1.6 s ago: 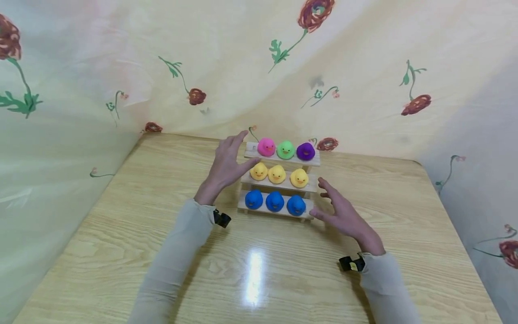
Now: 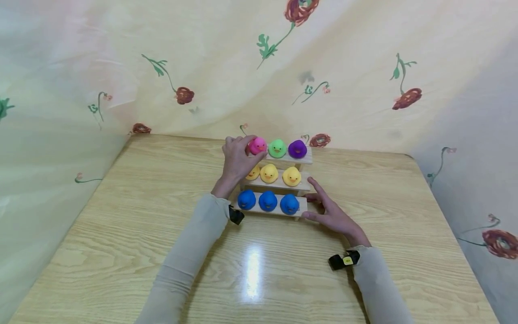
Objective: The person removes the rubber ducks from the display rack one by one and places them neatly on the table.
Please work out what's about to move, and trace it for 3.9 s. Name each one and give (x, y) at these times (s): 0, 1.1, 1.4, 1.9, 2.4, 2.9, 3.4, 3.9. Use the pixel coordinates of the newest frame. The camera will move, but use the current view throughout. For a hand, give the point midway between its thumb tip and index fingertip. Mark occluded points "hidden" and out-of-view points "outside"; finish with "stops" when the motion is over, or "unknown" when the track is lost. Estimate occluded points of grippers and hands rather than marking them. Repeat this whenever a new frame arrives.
pink rubber duck: (258, 146) (247, 143) (238, 142) (223, 144) (217, 153) (219, 164) (220, 168) (221, 173)
left hand: (271, 145) (260, 140) (251, 139) (237, 142) (229, 152) (231, 162) (231, 168) (232, 172)

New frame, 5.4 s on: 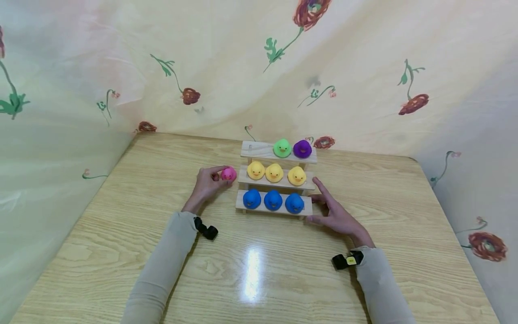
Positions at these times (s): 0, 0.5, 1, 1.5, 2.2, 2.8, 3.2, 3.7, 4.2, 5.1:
left hand: (239, 175) (239, 174) (234, 168) (238, 156) (257, 145) (276, 145) (283, 146) (292, 149) stops

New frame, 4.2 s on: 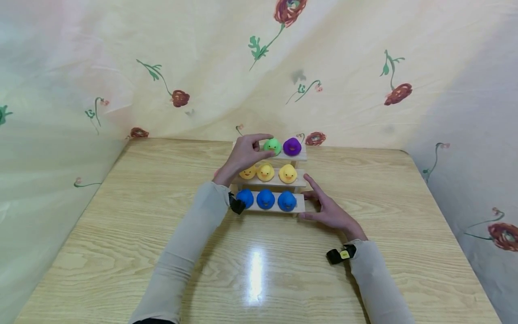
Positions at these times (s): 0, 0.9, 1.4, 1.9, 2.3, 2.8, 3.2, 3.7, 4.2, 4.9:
green rubber duck: (273, 147) (271, 145) (266, 145) (257, 146) (250, 146) (239, 145) (229, 146) (218, 148) (208, 155) (205, 165)
left hand: (284, 145) (282, 142) (277, 143) (268, 144) (260, 144) (249, 143) (238, 143) (228, 146) (218, 153) (214, 165)

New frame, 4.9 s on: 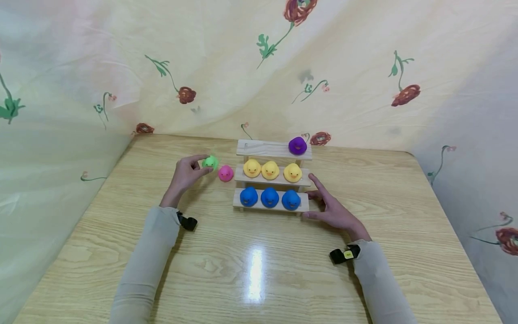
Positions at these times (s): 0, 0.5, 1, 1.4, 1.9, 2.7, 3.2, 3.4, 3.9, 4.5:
left hand: (219, 163) (219, 166) (219, 168) (218, 169) (219, 169) (225, 156) (236, 147) (241, 145) (253, 141) (269, 139)

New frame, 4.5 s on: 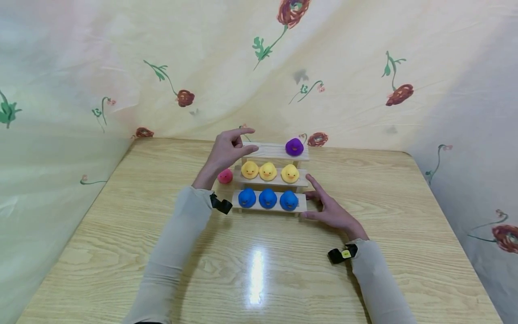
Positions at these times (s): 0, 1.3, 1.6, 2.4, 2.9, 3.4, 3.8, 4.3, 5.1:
purple rubber duck: (294, 148) (294, 148) (294, 148) (295, 147) (295, 146) (293, 146) (291, 144) (283, 142) (272, 144)
left hand: (265, 139) (297, 143) (299, 142) (305, 144) (306, 144) (305, 143) (303, 141) (295, 139) (283, 141)

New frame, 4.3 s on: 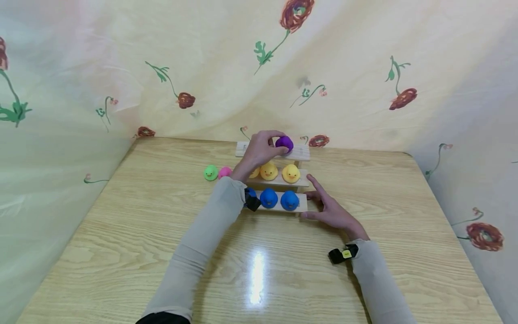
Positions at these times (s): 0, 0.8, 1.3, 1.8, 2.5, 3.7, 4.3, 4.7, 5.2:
purple rubber duck: (284, 145) (273, 148) (264, 146) (258, 148) (247, 145) (219, 148) (207, 154) (199, 160) (196, 167)
left hand: (296, 143) (284, 145) (275, 144) (269, 145) (257, 142) (229, 146) (217, 153) (208, 158) (204, 165)

